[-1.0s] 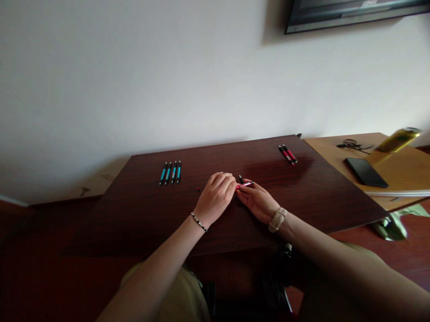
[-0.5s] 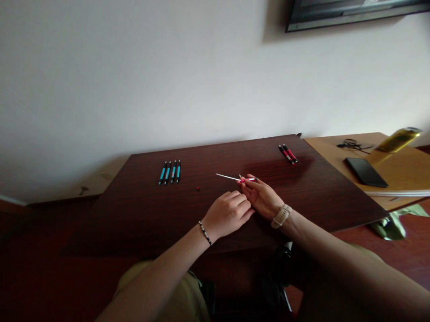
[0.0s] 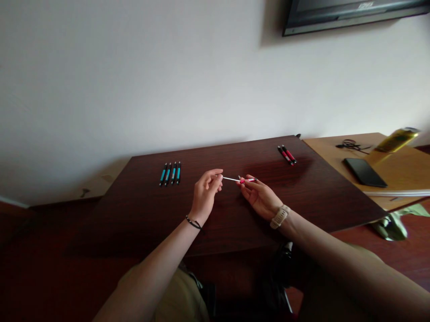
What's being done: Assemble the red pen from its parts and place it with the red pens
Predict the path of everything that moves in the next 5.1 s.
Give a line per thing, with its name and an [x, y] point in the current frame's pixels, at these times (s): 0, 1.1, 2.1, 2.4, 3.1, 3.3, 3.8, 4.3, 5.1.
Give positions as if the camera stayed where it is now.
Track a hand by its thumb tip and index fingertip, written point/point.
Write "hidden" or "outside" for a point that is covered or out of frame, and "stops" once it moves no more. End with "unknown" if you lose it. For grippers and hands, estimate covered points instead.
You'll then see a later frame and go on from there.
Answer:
red pen barrel with refill: [246, 181] [232, 181] [228, 183] [224, 190] [184, 179] [185, 176] [186, 180] [184, 177] [189, 176]
left hand: [222, 176]/[223, 173] [219, 175]/[224, 173] [216, 173]/[226, 177] [215, 173]/[224, 184] [189, 170]/[185, 184] [194, 172]/[191, 183] [196, 176]/[193, 190] [193, 175]/[198, 183] [197, 177]/[202, 183]
right hand: [245, 182]/[250, 176] [240, 182]/[239, 184] [236, 186]/[235, 189] [227, 197]/[225, 198] stops

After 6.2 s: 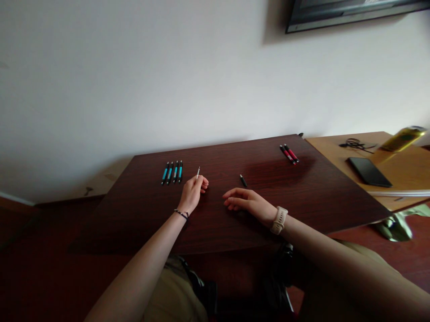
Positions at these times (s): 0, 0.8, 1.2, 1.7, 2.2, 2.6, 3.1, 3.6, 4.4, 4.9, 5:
red pen barrel with refill: [198, 176] [200, 177] [198, 176] [207, 176] [208, 176] [209, 176] [205, 175] [208, 183] stops
left hand: [204, 176]/[208, 184] [205, 177]/[208, 187] [206, 176]/[211, 186] [215, 175]/[222, 187] [216, 174]/[223, 186] [217, 174]/[225, 187] [214, 171]/[219, 181] [205, 168]/[218, 167] [205, 167]/[217, 167] stops
right hand: [227, 200]/[224, 198] [227, 199]/[224, 198] [227, 199]/[224, 193] [220, 197]/[216, 190] [220, 194]/[219, 191] [221, 193]/[222, 190] [221, 193]/[221, 190] [219, 193]/[221, 194] [217, 198]/[219, 196] [219, 196]/[219, 195] [219, 195]/[219, 193]

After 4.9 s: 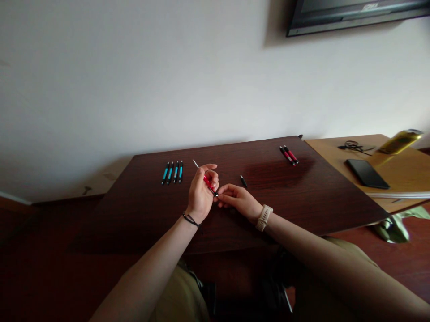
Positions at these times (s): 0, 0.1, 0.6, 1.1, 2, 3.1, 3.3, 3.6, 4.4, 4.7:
red pen barrel with refill: [208, 182] [208, 184] [212, 177] [220, 177] [220, 178] stops
left hand: [203, 168]/[215, 168] [203, 168]/[215, 169] [203, 170]/[215, 171] [211, 174]/[222, 174] [204, 170]/[222, 172] [207, 172]/[224, 173] [205, 172]/[224, 171] [207, 172]/[222, 171] [205, 170]/[221, 173] [201, 169]/[212, 180]
right hand: [218, 197]/[218, 195] [219, 195]/[218, 193] [227, 181]/[228, 181] [237, 176]/[235, 174] [238, 176]/[230, 174] [234, 177]/[225, 177] [232, 179]/[225, 178] [234, 178]/[227, 178] [235, 178]/[235, 180] [236, 175]/[233, 178]

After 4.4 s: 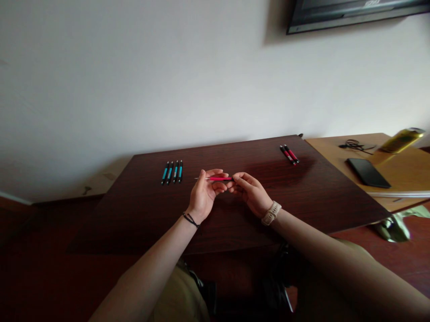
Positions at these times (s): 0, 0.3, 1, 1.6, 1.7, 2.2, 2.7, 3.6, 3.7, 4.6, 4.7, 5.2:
left hand: [205, 169]/[221, 172] [202, 169]/[212, 180] [201, 169]/[210, 182] [201, 169]/[210, 182] [202, 169]/[210, 182] [203, 169]/[211, 183] [203, 170]/[211, 183] [203, 170]/[212, 183] [203, 170]/[211, 183] [202, 169]/[210, 183] [202, 169]/[210, 182] [205, 169]/[212, 187]
right hand: [235, 177]/[236, 179] [237, 175]/[234, 177] [233, 177]/[235, 186] [233, 178]/[234, 186] [233, 176]/[234, 187] [234, 175]/[234, 187] [233, 177]/[233, 187] [234, 176]/[234, 188] [234, 176]/[234, 188] [233, 177]/[235, 193] [233, 177]/[236, 193] [248, 164]/[251, 185]

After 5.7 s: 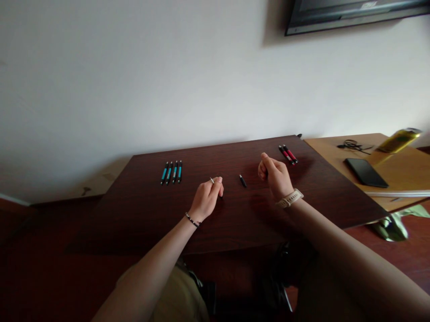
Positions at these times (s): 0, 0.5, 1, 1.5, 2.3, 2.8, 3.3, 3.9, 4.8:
red pen barrel with refill: [215, 184] [218, 185] [226, 187] [233, 184] [234, 188] [236, 185] [231, 181] [234, 182] [238, 186]
black pen grip with silver tip: [243, 181] [243, 181] [243, 181] [243, 181] [243, 181] [243, 181] [243, 181] [245, 173] [249, 162]
left hand: [221, 179]/[222, 196] [226, 181]/[225, 199] [234, 189]/[234, 197] [235, 190]/[236, 192] [238, 195]/[236, 197] [239, 190]/[238, 190] [236, 186]/[238, 187] [238, 188]/[240, 188] [241, 192]/[243, 194]
right hand: [264, 152]/[265, 172] [254, 160]/[256, 177] [226, 191]/[223, 188] [233, 183]/[233, 184] [234, 182]/[235, 184] [236, 179]/[237, 183] [246, 171]/[241, 168] [244, 183]/[236, 178] [251, 163]/[252, 158]

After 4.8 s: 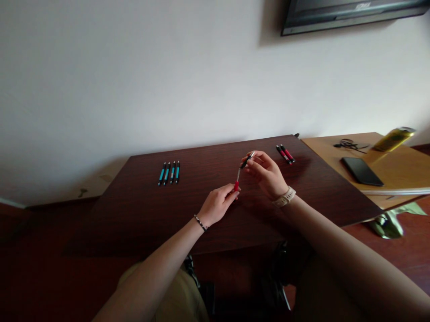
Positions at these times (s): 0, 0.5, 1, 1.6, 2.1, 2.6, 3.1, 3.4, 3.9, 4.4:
black pen grip with silver tip: [247, 161] [248, 160] [243, 163] [249, 159] [242, 166] [237, 170] stops
right hand: [248, 162]/[250, 158] [251, 162]/[251, 155] [244, 167]/[244, 161] [251, 161]/[251, 156] [243, 169]/[242, 163] [238, 174]/[237, 167] [236, 174]/[236, 170] [236, 174]/[234, 172] [235, 175]/[236, 174] [236, 174]/[232, 174]

